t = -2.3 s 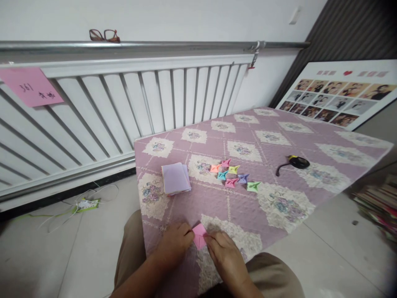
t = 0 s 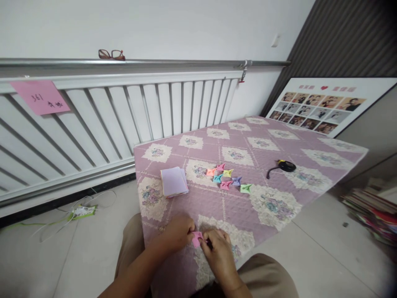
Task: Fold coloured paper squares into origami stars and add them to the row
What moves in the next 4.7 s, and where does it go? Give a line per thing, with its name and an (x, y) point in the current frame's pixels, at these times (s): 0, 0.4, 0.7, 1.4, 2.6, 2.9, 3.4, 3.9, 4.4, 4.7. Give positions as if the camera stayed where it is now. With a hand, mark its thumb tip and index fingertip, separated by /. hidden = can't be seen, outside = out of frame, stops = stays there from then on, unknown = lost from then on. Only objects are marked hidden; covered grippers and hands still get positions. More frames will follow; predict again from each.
left hand: (192, 233)/(191, 235) (194, 230)/(195, 233) (195, 234)/(192, 238) (187, 244)/(190, 246) (188, 237)/(187, 241) (189, 238)/(193, 236) (195, 247)/(199, 241) (192, 249)/(198, 243) (189, 249)/(197, 243) (187, 249)/(193, 241)
right hand: (202, 237)/(204, 242) (203, 232)/(202, 236) (205, 233)/(202, 240) (205, 243)/(205, 245) (205, 238)/(209, 245) (206, 238)/(209, 245) (209, 246)/(204, 237) (208, 261)/(199, 244) (205, 262)/(199, 245) (212, 260)/(205, 244)

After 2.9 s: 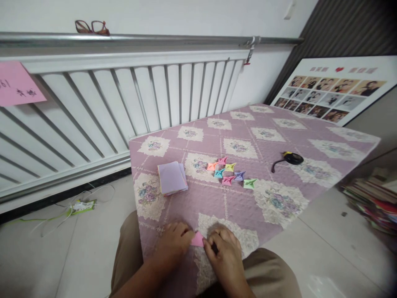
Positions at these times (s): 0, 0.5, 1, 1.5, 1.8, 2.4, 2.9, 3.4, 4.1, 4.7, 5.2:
pink origami paper: (197, 239) (201, 240) (200, 238) (200, 239) (199, 240) (201, 239) (200, 240) (200, 241) (208, 234) (211, 235) (211, 237)
left hand: (189, 240)/(193, 237) (195, 249)/(199, 243) (192, 252)/(198, 245) (189, 252)/(198, 245) (186, 252)/(193, 243) (192, 239)/(192, 239) (192, 241)/(194, 239) (190, 243)/(194, 241) (206, 223)/(201, 234) (208, 226)/(203, 236) (209, 221)/(209, 234)
right hand: (207, 239)/(210, 247) (210, 250)/(205, 240) (209, 264)/(199, 246) (206, 264)/(200, 246) (214, 262)/(206, 245) (208, 240)/(206, 240) (209, 241)/(207, 244) (208, 245)/(207, 250) (218, 227)/(214, 234) (212, 235)/(212, 245) (214, 235)/(212, 242)

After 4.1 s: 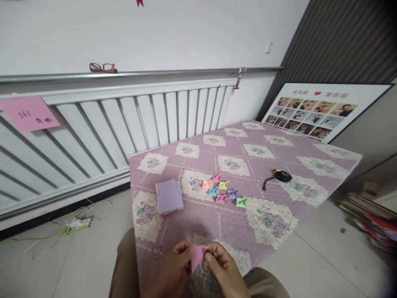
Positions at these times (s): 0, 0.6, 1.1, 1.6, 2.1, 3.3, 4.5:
left hand: (195, 245)/(192, 256) (198, 248)/(194, 258) (197, 244)/(198, 257) (195, 245)/(197, 256) (195, 245)/(197, 253) (202, 255)/(197, 259) (205, 261)/(203, 264)
right hand: (206, 249)/(204, 256) (200, 257)/(202, 267) (202, 258)/(202, 264) (202, 253)/(203, 260) (204, 259)/(196, 261) (206, 251)/(208, 265) (205, 245)/(206, 254)

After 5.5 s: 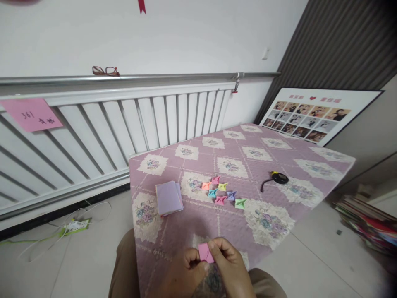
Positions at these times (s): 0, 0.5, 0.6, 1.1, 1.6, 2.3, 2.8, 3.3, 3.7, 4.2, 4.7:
pink origami paper: (205, 253) (207, 255) (206, 256) (202, 249) (203, 254) (203, 252) (201, 253) (200, 249) (201, 247) stops
left hand: (207, 266)/(210, 269) (207, 263)/(207, 259) unknown
right hand: (209, 240)/(211, 253) (208, 239)/(213, 256) (208, 240)/(211, 255) (205, 247)/(211, 256) (206, 249)/(212, 259) (205, 250)/(208, 259) (204, 250)/(203, 255) (206, 248)/(206, 257) (207, 251)/(203, 258) (201, 247)/(199, 251) (204, 247)/(202, 257)

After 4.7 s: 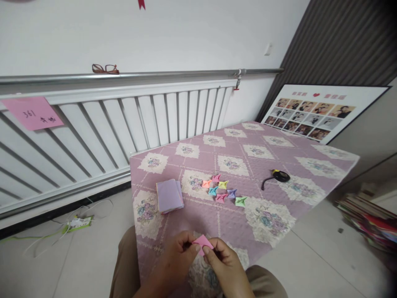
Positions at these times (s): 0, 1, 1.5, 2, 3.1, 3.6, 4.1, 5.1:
right hand: (204, 244)/(202, 254) (204, 246)/(201, 242) (205, 247)/(201, 238) (204, 248)/(198, 241) (207, 247)/(205, 254) (210, 244)/(211, 257) (210, 244)/(210, 255) (207, 244)/(208, 253)

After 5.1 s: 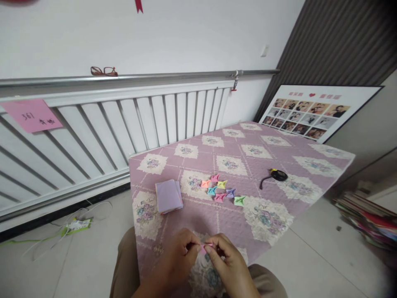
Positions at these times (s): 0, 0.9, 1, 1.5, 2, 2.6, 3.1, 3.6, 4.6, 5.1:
pink origami paper: (203, 248) (200, 249) (200, 249) (200, 250) (199, 250) (197, 248) (198, 250) (201, 253) (201, 242) (202, 237)
left hand: (196, 246)/(198, 251) (198, 249)/(196, 255) (198, 249)/(197, 255) (194, 244)/(194, 252) (194, 241)/(194, 243) (194, 234)/(191, 243) (196, 237)/(192, 247) (196, 251)/(199, 253) (192, 239)/(192, 242) (192, 235)/(192, 236)
right hand: (206, 242)/(207, 252) (204, 244)/(205, 255) (204, 244)/(206, 256) (202, 242)/(206, 255) (204, 242)/(201, 246) (204, 250)/(204, 257) (203, 252)/(205, 260) (203, 248)/(205, 258) (207, 239)/(208, 248) (212, 236)/(211, 241)

